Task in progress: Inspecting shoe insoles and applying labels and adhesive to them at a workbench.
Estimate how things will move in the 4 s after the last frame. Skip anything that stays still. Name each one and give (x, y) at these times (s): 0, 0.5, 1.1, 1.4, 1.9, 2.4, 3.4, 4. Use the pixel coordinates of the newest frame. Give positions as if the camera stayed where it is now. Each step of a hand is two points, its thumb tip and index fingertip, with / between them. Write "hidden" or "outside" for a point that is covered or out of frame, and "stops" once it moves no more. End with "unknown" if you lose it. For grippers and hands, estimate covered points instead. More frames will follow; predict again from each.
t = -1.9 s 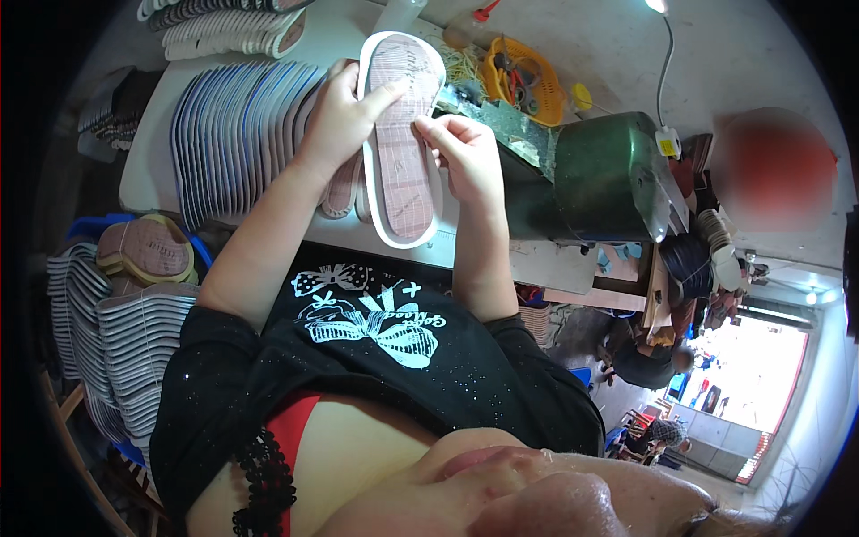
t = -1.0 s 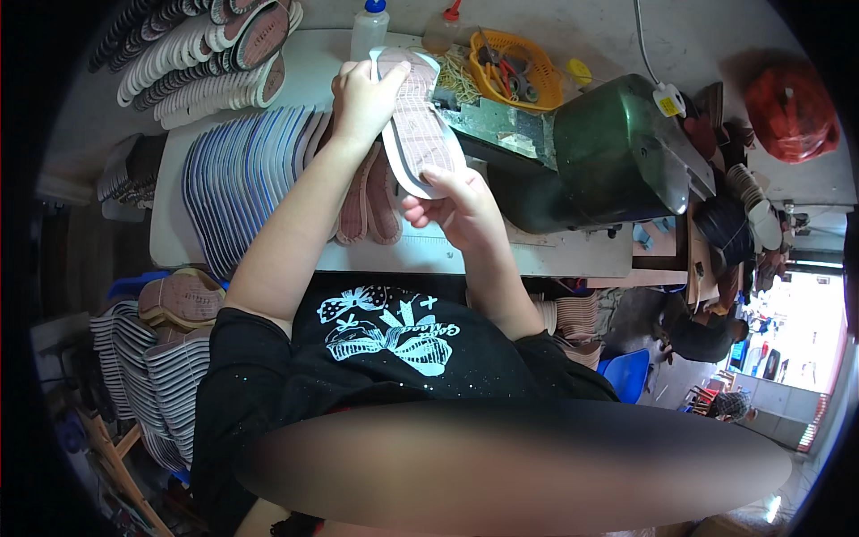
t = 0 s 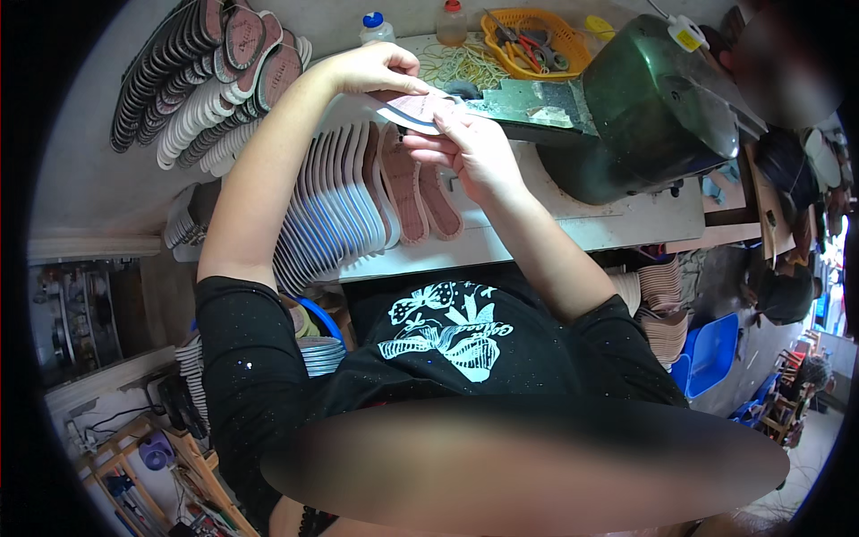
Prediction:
pink insole with white edging: (409, 105) (379, 111) (369, 154) (378, 173) (451, 171) (423, 129) (383, 105) (428, 170)
left hand: (422, 93)/(399, 92) (415, 98)/(390, 105) (413, 112)/(394, 122) (419, 113)/(402, 130) (434, 100)/(411, 134) (429, 106)/(435, 97) (410, 97)/(402, 98) (433, 111)/(402, 140)
right hand: (442, 110)/(424, 113) (445, 109)/(426, 112) (442, 108)/(428, 114) (442, 108)/(430, 115) (459, 178)/(451, 178) (438, 122)/(429, 126) (438, 107)/(419, 113) (424, 147)/(420, 137)

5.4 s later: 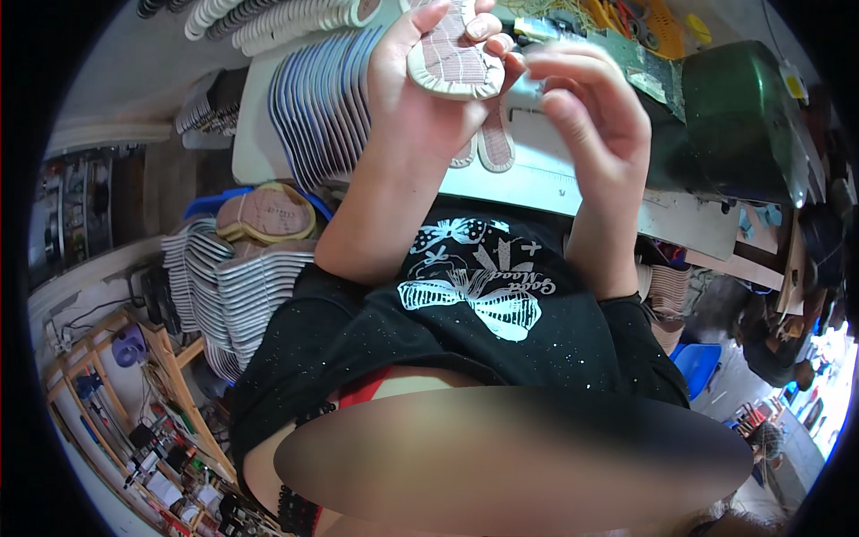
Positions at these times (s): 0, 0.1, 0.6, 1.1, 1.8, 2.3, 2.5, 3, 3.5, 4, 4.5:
pink insole with white edging: (452, 34) (459, 51) (450, 74) (481, 80) (460, 28) (393, 11) (379, 15) (376, 2) (469, 7) (463, 21) (492, 5)
left hand: (429, 1)/outside (447, 14)/(495, 9) (435, 9)/(490, 11) (456, 21)/(503, 17) (466, 17)/(496, 6) (485, 40)/(503, 7) (492, 43)/(508, 11) (434, 4)/outside (459, 15)/(444, 37) (493, 26)/(463, 17) (524, 9)/outside
right hand: (541, 91)/(532, 77) (513, 116)/(509, 87) (503, 196)/(509, 161) (495, 177)/(504, 155) (543, 88)/(544, 96) (539, 65)/(524, 92) (541, 66)/(527, 86) (515, 87)/(492, 89) (496, 64)/(469, 65) (489, 52)/(458, 62) (522, 29)/(479, 39)

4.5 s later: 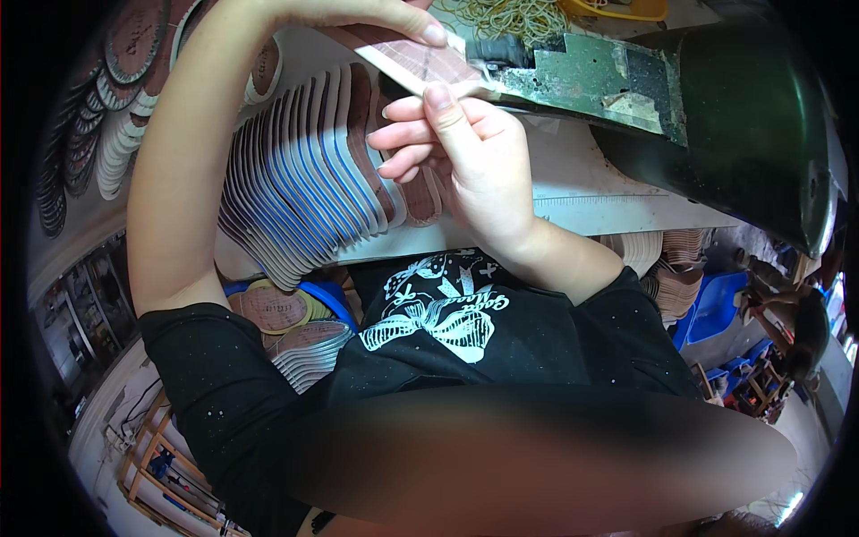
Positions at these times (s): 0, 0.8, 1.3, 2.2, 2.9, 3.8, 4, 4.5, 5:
pink insole with white edging: (396, 51) (341, 114) (308, 207) (382, 222) (387, 148) (419, 183) stops
pink insole with white edging: (384, 181) (384, 181) (384, 181) (384, 181) (384, 181) (369, 168) (378, 236) (371, 304) (413, 274)
left hand: (442, 41)/(383, 30) (437, 52)/(378, 75) (360, 110)/(342, 121) (296, 165)/(247, 134) (369, 181)/(352, 163) (362, 180)/(344, 159) (322, 187)/(312, 161) (324, 234)/(346, 165) (385, 236)/(375, 139)
right hand: (444, 86)/(395, 114) (454, 89)/(418, 131) (419, 154)/(406, 169) (450, 216)/(441, 218) (405, 195)/(415, 174) (380, 176)/(380, 147) (417, 247)/(401, 214) (427, 247)/(386, 225) (445, 232)/(437, 225)

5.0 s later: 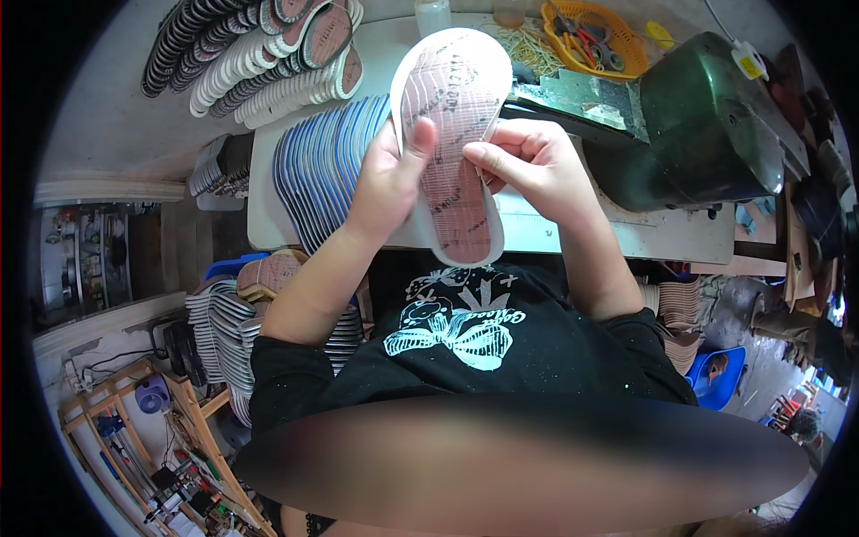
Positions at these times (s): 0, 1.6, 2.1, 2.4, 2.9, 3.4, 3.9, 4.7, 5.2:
pink insole with white edging: (454, 148) (503, 93) (484, 75) (452, 72) (435, 91) (437, 141) (490, 138) (481, 97) (470, 81)
left hand: (440, 129)/(439, 99) (470, 44)/(462, 49) (475, 73)/(471, 57) (474, 76)/(448, 76) (473, 80)/(446, 87) (483, 87)/(463, 105) (494, 73)/(462, 106) (484, 83)/(483, 80) (475, 75)/(480, 58)
right hand: (474, 151)/(467, 159) (500, 142)/(485, 153) (489, 94)/(468, 98) (492, 87)/(469, 96) (508, 80)/(478, 89) (501, 87)/(485, 91) (497, 164)/(488, 162) (476, 155)/(468, 153) (489, 107)/(473, 106)

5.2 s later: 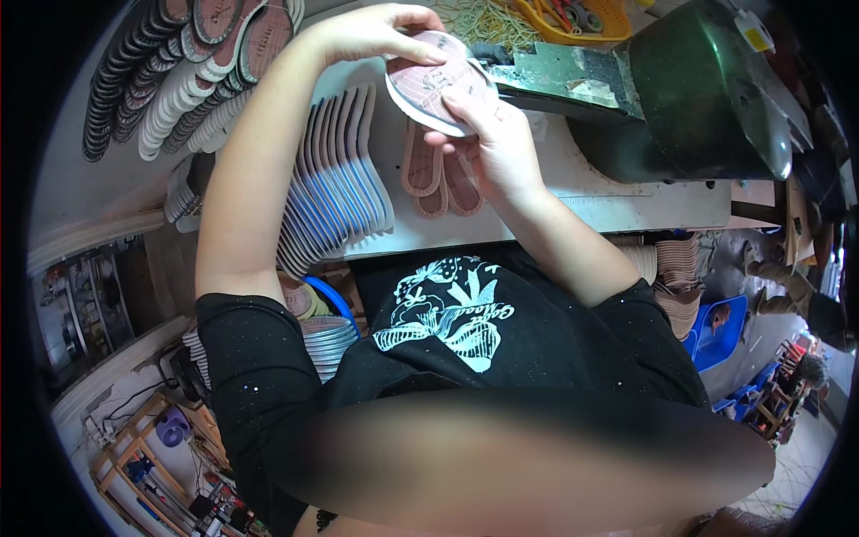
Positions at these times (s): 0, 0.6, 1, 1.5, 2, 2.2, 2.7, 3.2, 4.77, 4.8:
pink insole with white edging: (429, 78) (390, 87) (382, 97) (393, 130) (409, 149) (438, 152) (474, 145) (464, 112) (331, 175) (335, 178)
left hand: (437, 60)/(440, 38) (413, 69)/(405, 70) (406, 79)/(394, 82) (417, 97)/(407, 100) (431, 93)/(420, 101) (444, 86)/(431, 108) (453, 91)/(426, 126) (439, 37)/(417, 72) (295, 146)/(328, 137) (294, 147)/(327, 140)
right hand: (457, 98)/(439, 97) (472, 87)/(446, 89) (472, 80)/(448, 83) (477, 74)/(451, 92) (465, 76)/(449, 94) (457, 92)/(448, 108) (481, 175)/(468, 154) (479, 137)/(464, 150) (424, 198)/(440, 200) (424, 194)/(439, 199)

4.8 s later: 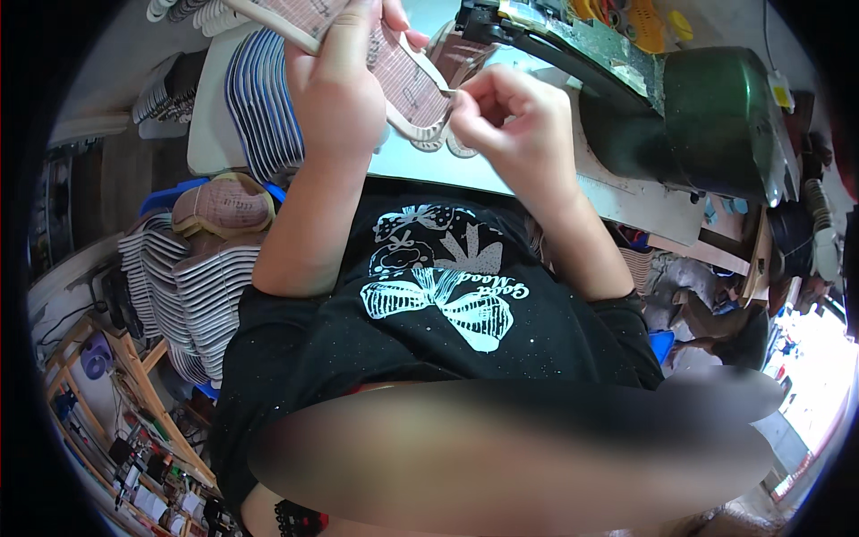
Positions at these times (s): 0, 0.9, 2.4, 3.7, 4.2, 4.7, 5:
pink insole with white edging: (373, 51) (339, 32) outside (442, 53) (396, 76) (407, 57) (430, 62)
left hand: outside/(388, 8) outside (506, 2)/outside (429, 70)/(418, 38) (323, 39)/(298, 4) (382, 101)/(375, 81) (393, 86)/(386, 77)
right hand: (455, 103)/(467, 114) (445, 90)/(441, 106) (501, 27)/(467, 29) (480, 87)/(485, 63) (442, 133)/(435, 147) (427, 112)/(426, 123) (436, 110)/(435, 123)

